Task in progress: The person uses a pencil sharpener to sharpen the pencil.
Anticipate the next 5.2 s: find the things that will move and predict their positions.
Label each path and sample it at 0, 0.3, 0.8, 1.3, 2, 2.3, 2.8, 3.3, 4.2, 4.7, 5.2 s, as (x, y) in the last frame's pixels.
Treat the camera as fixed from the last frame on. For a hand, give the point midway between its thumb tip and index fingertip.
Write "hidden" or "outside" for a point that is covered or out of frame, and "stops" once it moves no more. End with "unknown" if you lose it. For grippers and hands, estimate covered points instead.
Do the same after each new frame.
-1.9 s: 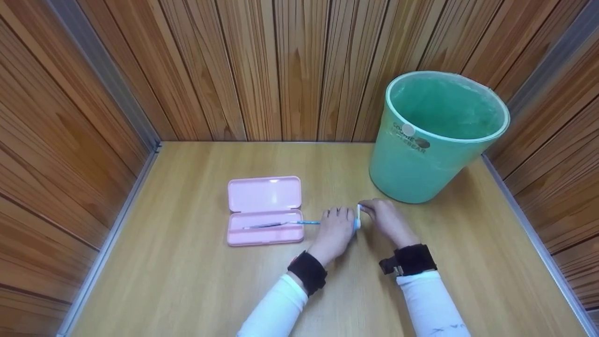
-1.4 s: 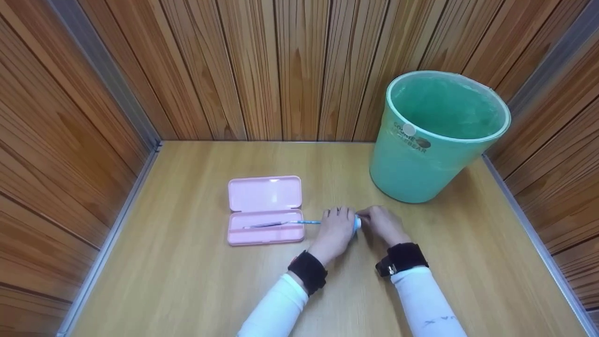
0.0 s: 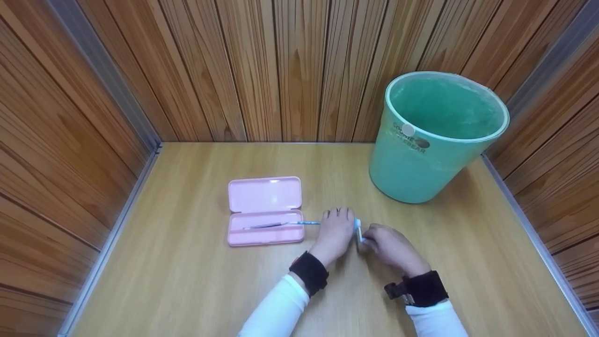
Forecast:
left hand: (353, 220) (353, 220) (354, 220) (354, 220) (354, 220) (354, 221) (353, 220) (354, 221) (351, 216) (327, 222) (330, 223)
right hand: (366, 243) (368, 233) (366, 213) (365, 208) (364, 221) (363, 231) (362, 239) (361, 241) (358, 211) (329, 221) (329, 224)

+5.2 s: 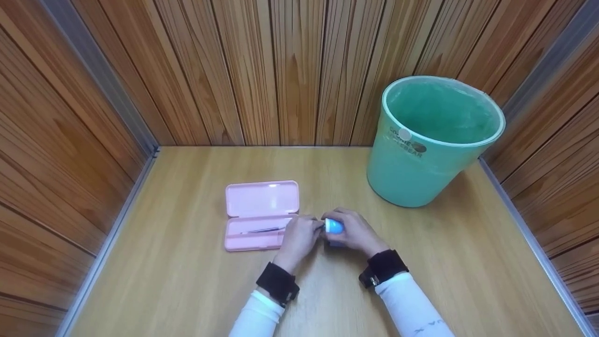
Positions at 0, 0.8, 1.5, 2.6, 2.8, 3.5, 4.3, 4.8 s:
blue patterned pencil: hidden hidden (316, 226) (280, 221) (275, 220) (263, 224) (265, 225) (260, 228)

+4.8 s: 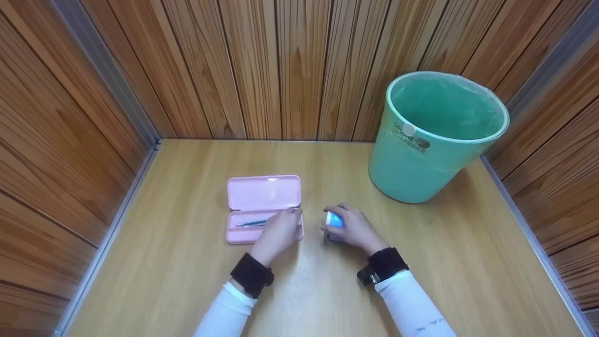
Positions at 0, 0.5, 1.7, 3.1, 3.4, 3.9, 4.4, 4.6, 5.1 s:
clear shavings drawer: hidden hidden hidden hidden hidden hidden hidden (350, 238) (363, 234)
left hand: (303, 219) (332, 224) (343, 231) (335, 236) stops
right hand: (327, 219) (337, 214) (356, 233) (346, 241) (346, 242) (345, 239) (346, 240) (352, 239) (374, 235)

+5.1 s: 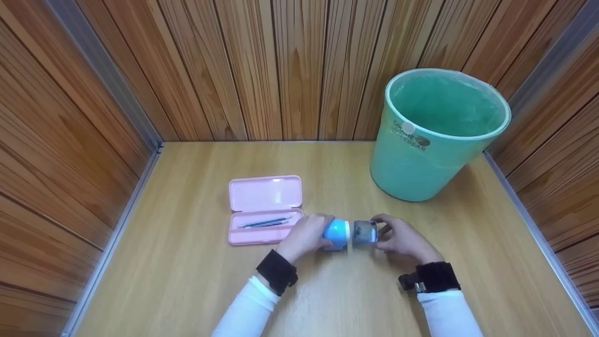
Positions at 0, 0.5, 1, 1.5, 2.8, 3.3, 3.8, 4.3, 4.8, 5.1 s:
clear shavings drawer: (365, 233) (375, 210) (388, 157) (442, 99) (439, 100) (436, 104) (432, 112) (440, 114) (388, 180) (380, 204)
right hand: (376, 234) (386, 212) (402, 161) (453, 102) (450, 101) (446, 109) (443, 111) (448, 120) (401, 184) (392, 206)

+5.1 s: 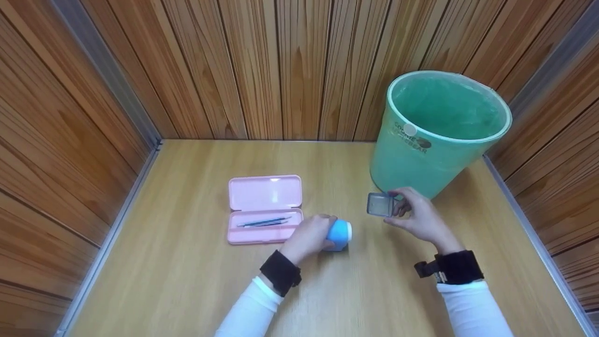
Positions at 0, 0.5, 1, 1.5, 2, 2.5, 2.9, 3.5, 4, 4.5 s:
blue crank pencil sharpener: (338, 234) (338, 235) (338, 235) (338, 234) (338, 234) (338, 234) (338, 234) (339, 234) (338, 233) (339, 221)
clear shavings drawer: (380, 205) (369, 236) (361, 240) (353, 241) (348, 242) hidden hidden hidden hidden hidden
left hand: (340, 236) (340, 236) (340, 236) (340, 235) (340, 235) (339, 236) (340, 235) (340, 234) (340, 230) (339, 220)
right hand: (392, 208) (381, 237) (373, 243) (365, 243) (357, 241) (352, 243) (351, 245) (348, 235) (342, 233) (344, 222)

